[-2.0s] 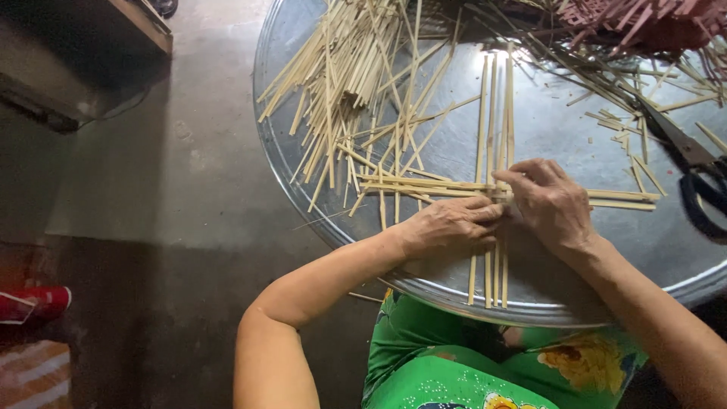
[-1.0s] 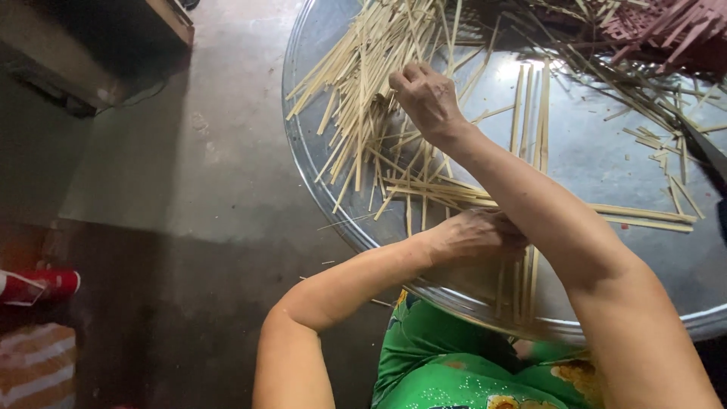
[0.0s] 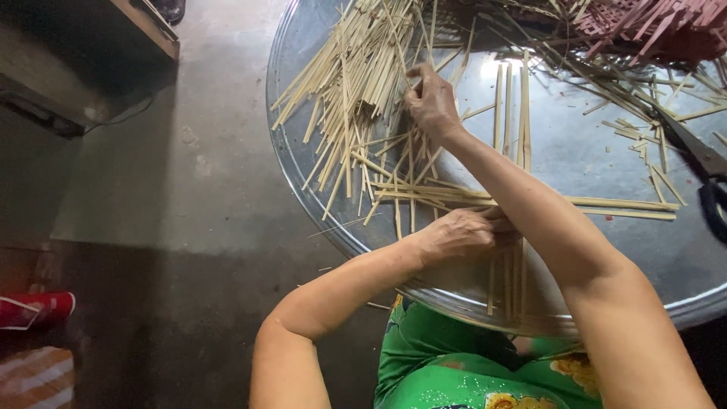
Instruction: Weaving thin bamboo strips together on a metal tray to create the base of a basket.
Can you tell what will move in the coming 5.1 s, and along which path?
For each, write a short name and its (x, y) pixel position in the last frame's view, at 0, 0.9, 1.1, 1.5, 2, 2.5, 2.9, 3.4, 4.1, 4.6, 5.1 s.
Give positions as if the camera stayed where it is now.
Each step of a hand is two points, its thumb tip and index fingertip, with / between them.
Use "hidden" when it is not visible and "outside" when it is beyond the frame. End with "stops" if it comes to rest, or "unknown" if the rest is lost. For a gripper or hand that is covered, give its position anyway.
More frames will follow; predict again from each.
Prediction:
single thin bamboo strip: (407, 70) (391, 128) (390, 157) (349, 126) (493, 196) (520, 201) (534, 169) (541, 166) (554, 142) (554, 159) (561, 154)
left hand: (499, 238)/(516, 236) (513, 245)/(510, 241) (521, 248)/(512, 247) (515, 250)/(525, 240) (518, 247)/(534, 225) (532, 241)/(526, 241) (532, 238)/(525, 237) (528, 244)/(535, 234) (532, 245)/(533, 236) (530, 244)/(534, 232) (530, 242)/(539, 230)
right hand: (406, 89)/(403, 81) (388, 139)/(380, 145) (396, 180)/(389, 193) (533, 238)/(510, 224) (623, 247)/(617, 219) (539, 207)/(537, 196) (568, 180)/(560, 170) (571, 173)/(564, 168) (569, 151)/(562, 146) (563, 163)/(560, 159) (567, 160)/(563, 152)

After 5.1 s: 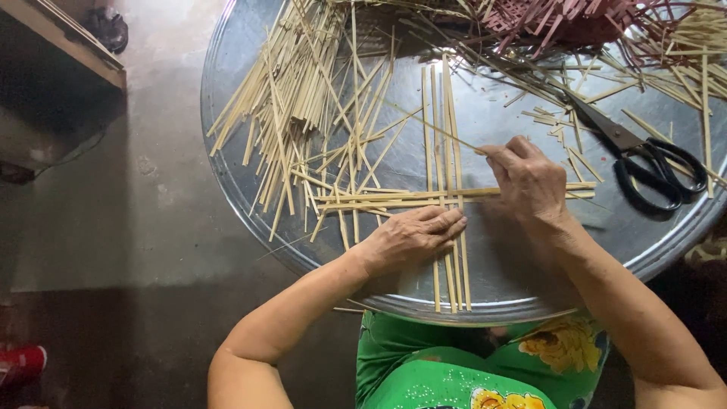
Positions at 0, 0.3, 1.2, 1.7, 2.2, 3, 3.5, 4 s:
single thin bamboo strip: (483, 152) (478, 158) (475, 179) (464, 176) (474, 163) (471, 164) (489, 188) (489, 178)
right hand: (489, 157)/(484, 150) (483, 162)/(473, 155) (470, 191)/(469, 179) (459, 184)/(463, 178) (466, 166)/(464, 164) (470, 169)/(467, 165) (476, 193)/(476, 182) (477, 182)/(478, 175)

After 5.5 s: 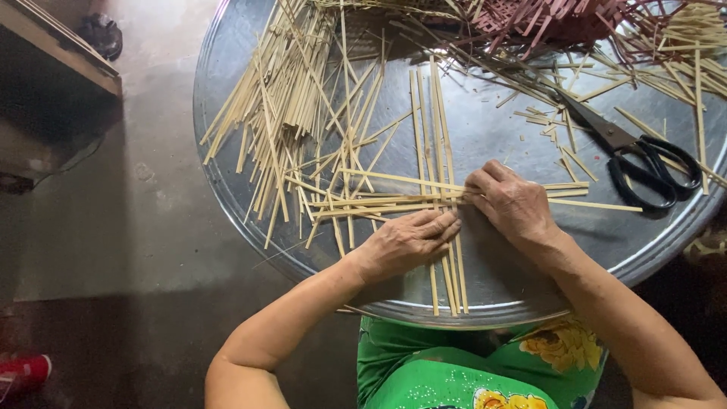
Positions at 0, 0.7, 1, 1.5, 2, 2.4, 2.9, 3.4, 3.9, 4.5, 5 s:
single thin bamboo strip: (488, 191) (489, 192) (492, 193) (483, 192) (486, 193) (482, 194) (482, 193) (477, 157) (450, 121) (443, 105) (453, 96)
right hand: (467, 198)/(471, 187) (469, 199)/(472, 186) (470, 199)/(473, 185) (466, 197)/(471, 187) (463, 197)/(472, 188) (466, 197)/(473, 188) (465, 197)/(471, 188) (470, 161)/(470, 159) (441, 112)/(433, 119) (430, 106)/(429, 108) (435, 94)/(432, 86)

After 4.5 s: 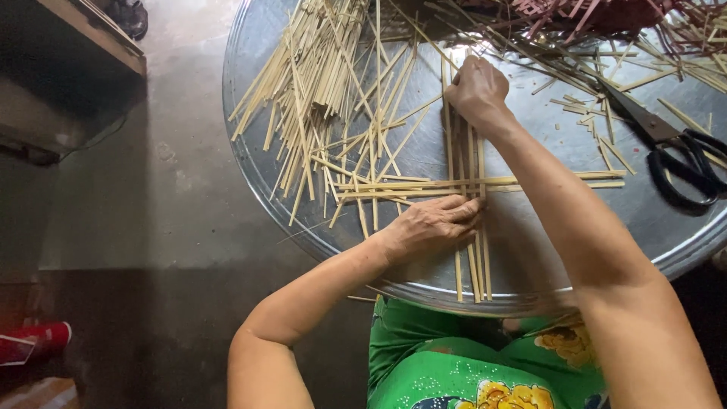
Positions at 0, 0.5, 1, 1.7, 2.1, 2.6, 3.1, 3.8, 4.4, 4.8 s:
single thin bamboo strip: (477, 91) (488, 83) (499, 71) (510, 65) (513, 62) (518, 76) (464, 96) (492, 128) (494, 158) (485, 159)
right hand: (462, 92)/(463, 94) (470, 79)/(467, 72) (484, 69)/(482, 70) (505, 40)/(498, 41) (497, 29)/(482, 31) (511, 17)/outside (468, 99)/(459, 107) (491, 125)/(484, 116) (493, 145)/(493, 138) (500, 158)/(497, 149)

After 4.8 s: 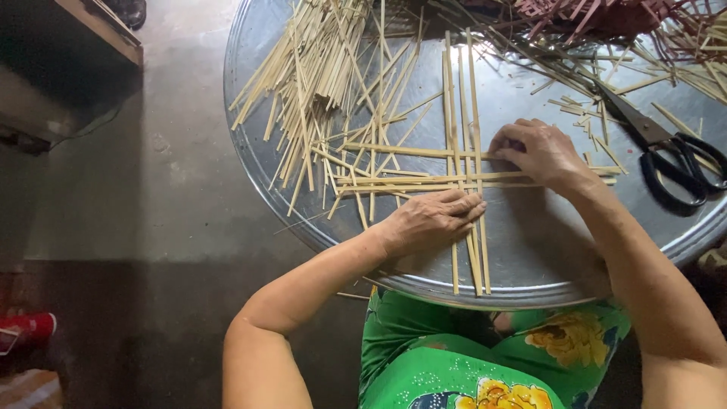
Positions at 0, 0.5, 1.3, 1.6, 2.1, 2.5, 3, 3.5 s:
single thin bamboo strip: (483, 156) (469, 157) (473, 159) (474, 161) (474, 168) stops
left hand: (478, 224)/(482, 217) (480, 222)/(473, 224) (482, 224)/(474, 225) (480, 222)/(471, 226) (479, 223)/(474, 224) (479, 220)/(475, 222) (470, 211)/(482, 202) (447, 165)/(455, 158)
right hand: (498, 154)/(495, 146) (470, 164)/(458, 142) (466, 168)/(452, 152) (465, 170)/(452, 156) (466, 177)/(451, 161) (478, 175)/(465, 153) (488, 178)/(480, 164) (478, 175)/(463, 167)

